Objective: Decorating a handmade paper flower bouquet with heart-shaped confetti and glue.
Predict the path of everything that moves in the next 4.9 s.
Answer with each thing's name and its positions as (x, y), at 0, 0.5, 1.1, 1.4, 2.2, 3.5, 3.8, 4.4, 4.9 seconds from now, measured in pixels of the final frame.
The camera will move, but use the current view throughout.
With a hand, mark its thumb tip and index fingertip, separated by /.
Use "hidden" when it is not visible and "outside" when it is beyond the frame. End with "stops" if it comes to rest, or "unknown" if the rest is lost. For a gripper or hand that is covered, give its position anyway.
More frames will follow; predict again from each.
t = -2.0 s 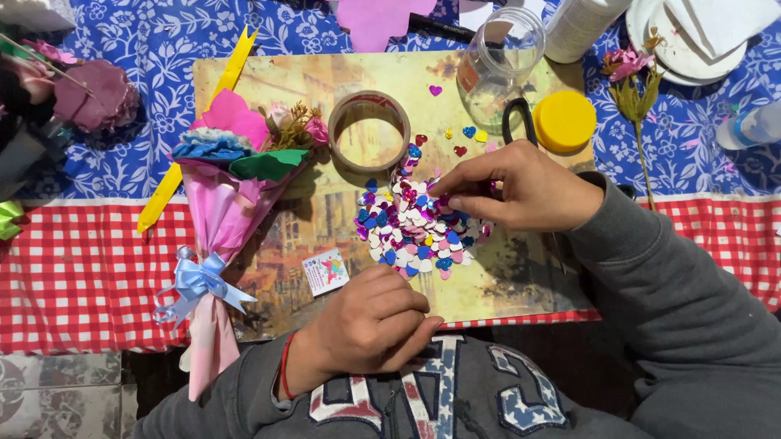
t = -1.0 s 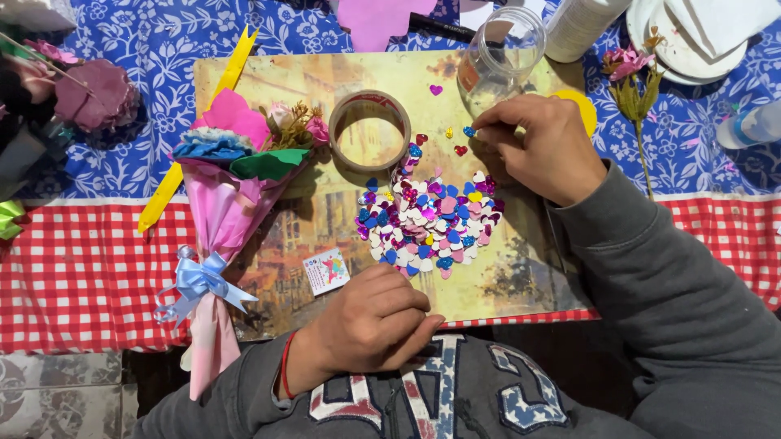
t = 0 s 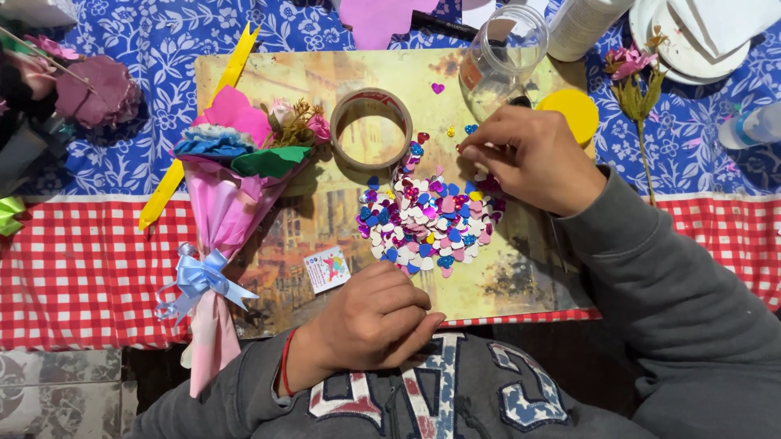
red confetti heart: (422, 138) (422, 138) (425, 134) (429, 131) (438, 122) stops
red confetti heart: hidden hidden hidden hidden hidden hidden (444, 175) (467, 155) (466, 155)
right hand: (472, 155)/(472, 144) (474, 158)/(452, 138) (455, 174)/(419, 145) (463, 174)/(427, 134) (416, 194)/(402, 178) (436, 207)/(441, 205) (453, 177)/(459, 172) (474, 152)/(492, 150) (477, 172)/(462, 160)

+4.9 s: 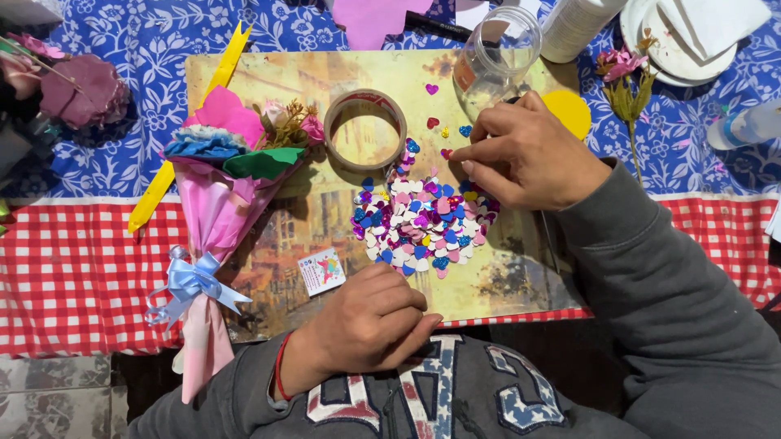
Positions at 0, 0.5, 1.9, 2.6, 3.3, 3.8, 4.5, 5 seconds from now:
pile of heart confetti: (422, 223) (422, 223) (422, 223) (422, 223) (422, 223) (422, 223) (392, 229) (400, 229)
black-handled scissors: (543, 181) (543, 181) (543, 181) (527, 164) (561, 170) (580, 178) stops
yellow jar lid: (561, 117) (561, 117) (561, 117) (561, 116) (588, 109) stops
left hand: (437, 318)/(422, 318) (437, 317)/(419, 319) (438, 319)/(421, 320) (437, 320)/(422, 321) (433, 318)/(418, 320) (433, 324)/(418, 325) (418, 325)/(399, 330) (414, 325)/(391, 331)
right hand: (472, 173)/(456, 161) (470, 152)/(457, 139) (489, 171)/(467, 144) (510, 161)/(500, 156) (559, 186)/(540, 178) (489, 215)/(480, 188) (419, 237)/(422, 175) (432, 171)/(413, 128)

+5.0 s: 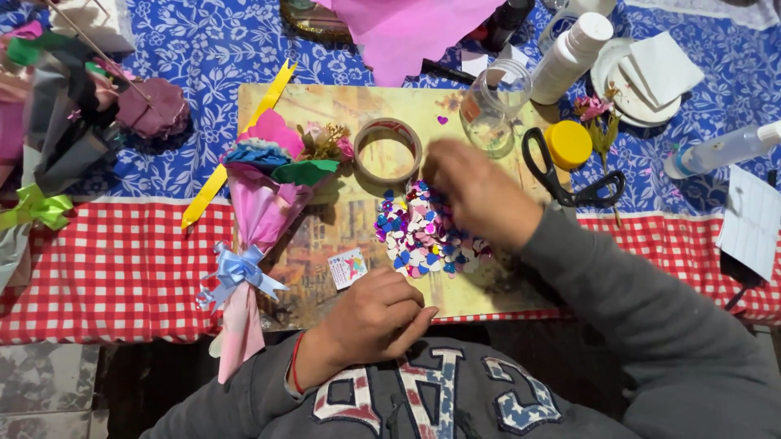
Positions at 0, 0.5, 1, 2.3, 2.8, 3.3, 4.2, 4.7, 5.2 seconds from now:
roll of brown tape: (387, 151) (387, 151) (387, 151) (392, 149) (404, 148) (400, 148) (399, 147) stops
pile of heart confetti: (420, 230) (428, 229) (420, 228) (439, 246) stops
left hand: (432, 313)/(412, 318) (430, 313)/(412, 315) (432, 311)/(416, 315) (373, 179)/(369, 174) (380, 186)/(380, 174) (378, 193)/(372, 182) (381, 194)/(374, 183) (379, 195)/(376, 184) (377, 190)/(372, 179)
right hand: (445, 185)/(431, 149) (480, 165)/(467, 126) (452, 229)/(445, 190) (425, 219)/(417, 201) (437, 182)/(439, 173) (415, 196)/(429, 166) (426, 203)/(425, 162) (414, 197)/(415, 154) (421, 196)/(420, 194)

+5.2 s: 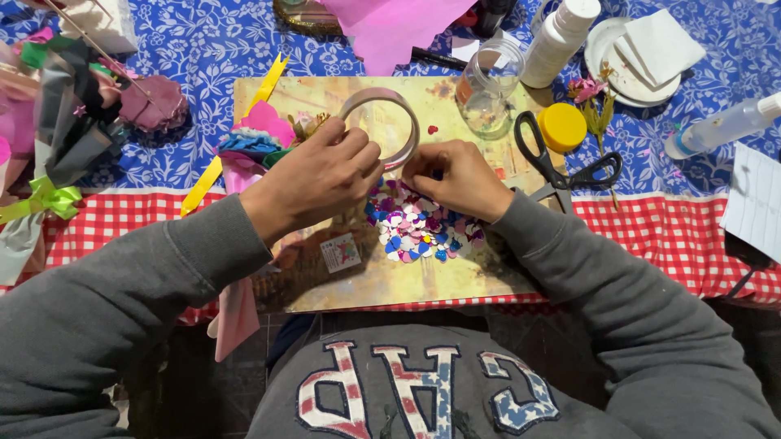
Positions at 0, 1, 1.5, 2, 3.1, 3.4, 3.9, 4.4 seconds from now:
roll of brown tape: (379, 128) (387, 91) (389, 90) stops
left hand: (363, 173)/(358, 163) (368, 146)/(360, 136) (370, 143)/(360, 136) (372, 142)/(362, 134) stops
right hand: (410, 180)/(409, 178) (411, 182)/(416, 157) (412, 178)/(423, 157) (419, 172)/(423, 153) (418, 172)/(428, 148) (411, 181)/(431, 150) (416, 169)/(429, 150) (409, 179)/(426, 154)

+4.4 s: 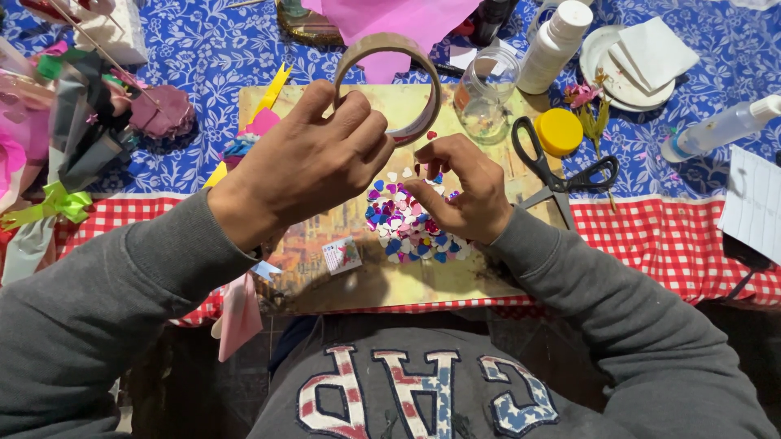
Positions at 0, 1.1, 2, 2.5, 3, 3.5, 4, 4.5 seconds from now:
roll of brown tape: (387, 89) (381, 81) (375, 76) (379, 86) (364, 65) (379, 73) stops
left hand: (370, 139)/(362, 132) (364, 132)/(355, 130) (360, 129)/(349, 129) (364, 134)/(354, 130) (349, 120)/(339, 120) (359, 126)/(352, 124) stops
right hand: (407, 181)/(422, 156) (435, 159)/(423, 143) (427, 168)/(424, 158) (425, 176)/(424, 169) (435, 210)/(431, 201) (443, 161)/(440, 146) (426, 159)/(425, 140) (431, 160)/(438, 151)

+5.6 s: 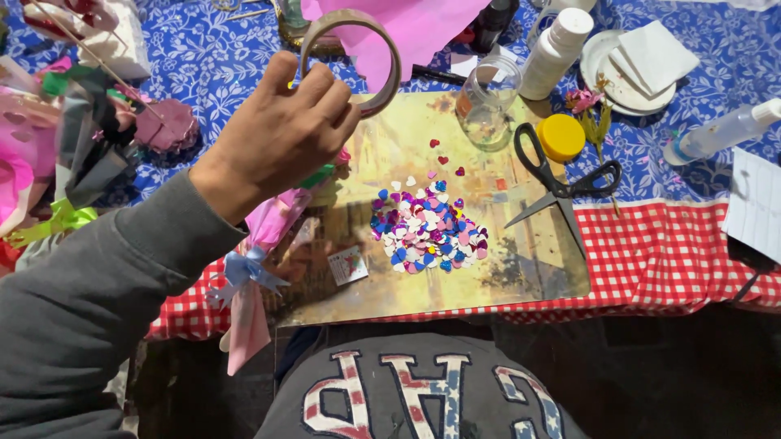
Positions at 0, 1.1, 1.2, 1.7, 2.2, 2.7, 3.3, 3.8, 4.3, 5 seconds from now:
roll of brown tape: (350, 63) (410, 73) (411, 63) (423, 46) (384, 98) (385, 104) stops
pile of heart confetti: (426, 228) (426, 228) (426, 228) (426, 228) (426, 228) (426, 228) (426, 228) (408, 235) (410, 228) (389, 220)
left hand: (341, 112)/(330, 112) (372, 137)/(376, 94) (370, 122)/(339, 22) (395, 127)/(399, 132) (352, 119)/(339, 111) (350, 124)/(331, 86) (360, 386)/(346, 366) (418, 335)/(411, 316) (388, 279)/(379, 251) (367, 308)/(358, 258)
right hand: (511, 401)/(508, 394) (420, 41)/(419, 48) (427, 27)/(420, 42) (448, 14)/(442, 33) (376, 78)/(400, 84) (384, 83)/(395, 76) (486, 265)/(481, 217) (424, 249)/(427, 182) (426, 296)/(428, 195) (394, 253)/(390, 230)

